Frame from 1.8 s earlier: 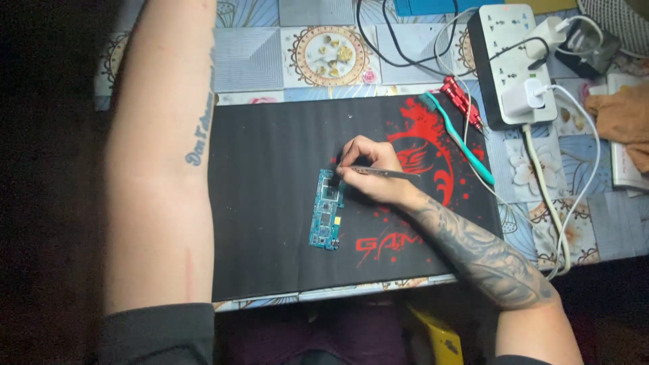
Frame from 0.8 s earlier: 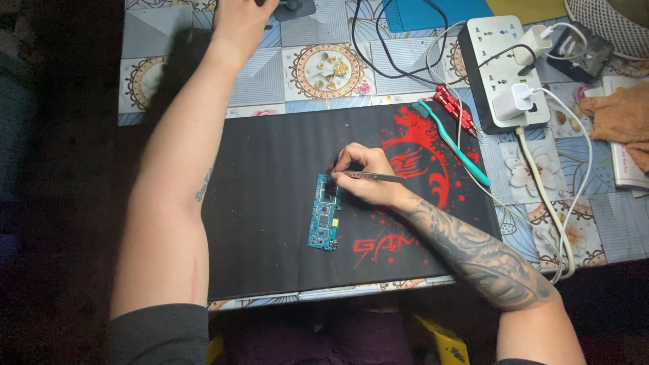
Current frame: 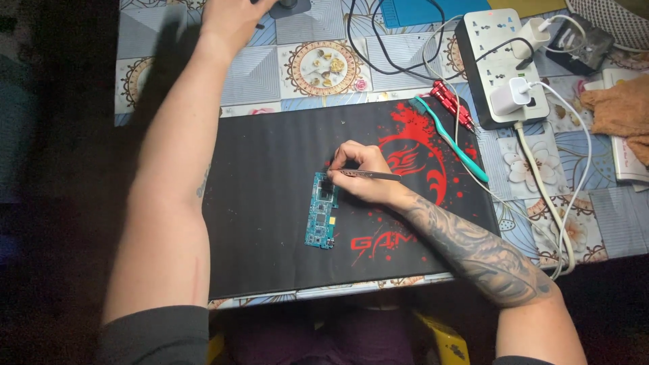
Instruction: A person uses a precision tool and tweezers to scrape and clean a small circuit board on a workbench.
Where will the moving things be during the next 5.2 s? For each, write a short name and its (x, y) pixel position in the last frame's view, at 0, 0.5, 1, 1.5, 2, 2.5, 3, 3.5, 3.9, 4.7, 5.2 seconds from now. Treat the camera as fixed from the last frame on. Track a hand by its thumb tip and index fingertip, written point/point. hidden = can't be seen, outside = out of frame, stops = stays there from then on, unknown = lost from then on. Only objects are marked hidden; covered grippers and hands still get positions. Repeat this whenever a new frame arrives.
small blue circuit board: (322, 211) (322, 211) (322, 211) (322, 211) (313, 210) stops
silver precision scraper tool: (365, 174) (365, 175) (367, 167) (379, 163) (372, 166) (372, 168) stops
black tweezers: hidden hidden hidden (277, 177) (292, 186) stops
right hand: (331, 176)/(334, 173) (331, 176)/(334, 172) (331, 165)/(340, 167) (342, 177)/(349, 175) (335, 177)/(346, 177) stops

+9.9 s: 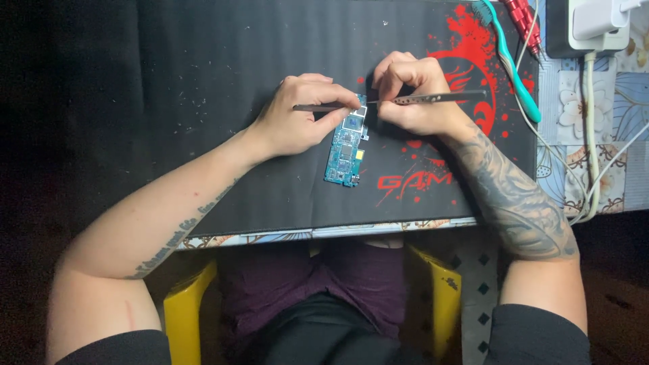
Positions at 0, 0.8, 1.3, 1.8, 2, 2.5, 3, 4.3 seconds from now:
silver precision scraper tool: (428, 98) (427, 98) (434, 86) (420, 78) (423, 86) stops
right hand: (380, 106)/(393, 107) (382, 104)/(393, 107) (381, 87)/(397, 90) (365, 87)/(382, 86) (365, 104)/(387, 101) (372, 102)/(388, 99) stops

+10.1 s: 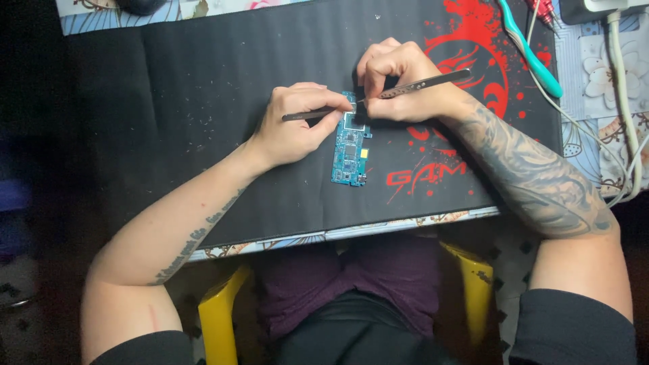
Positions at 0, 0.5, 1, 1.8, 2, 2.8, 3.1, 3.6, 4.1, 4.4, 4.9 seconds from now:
silver precision scraper tool: (416, 85) (417, 83) (418, 81) (421, 83) (426, 63) (417, 68) (412, 66) (407, 73) (406, 71) (404, 70) (392, 74)
black tweezers: (314, 115) (314, 114) (313, 114) (314, 116) (311, 111) (299, 101) (300, 97) (310, 98) stops
left hand: (343, 107)/(348, 112) (344, 107)/(349, 110) (343, 107)/(348, 110) (341, 109)/(348, 112) (342, 107)/(346, 105) (337, 97)/(335, 94) (337, 93)/(336, 94) (337, 93)/(340, 87) (335, 96)/(337, 84) (337, 96)/(336, 89) (338, 99)/(338, 94)
right hand: (366, 104)/(381, 102) (367, 100)/(380, 98) (362, 104)/(381, 99) (365, 107)/(383, 102) (369, 76)/(387, 73) (365, 54)/(362, 61) (368, 49)/(370, 61) (370, 63)/(361, 66) (375, 65)/(368, 70) (375, 63)/(362, 64) (359, 66)/(357, 67)

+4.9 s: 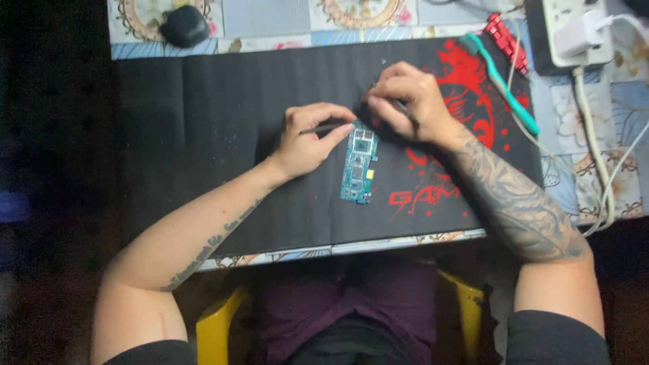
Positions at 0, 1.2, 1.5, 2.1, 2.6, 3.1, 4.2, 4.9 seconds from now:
silver precision scraper tool: (398, 106) (414, 101) (413, 108) (409, 116) (409, 118) (408, 123) (409, 120) (408, 117)
right hand: (370, 99)/(368, 100) (390, 93)/(369, 83) (373, 111)/(383, 111) (373, 128)/(381, 126) (371, 129)/(382, 129) (371, 131)/(382, 131) (373, 129)/(376, 131) (374, 125)/(377, 127)

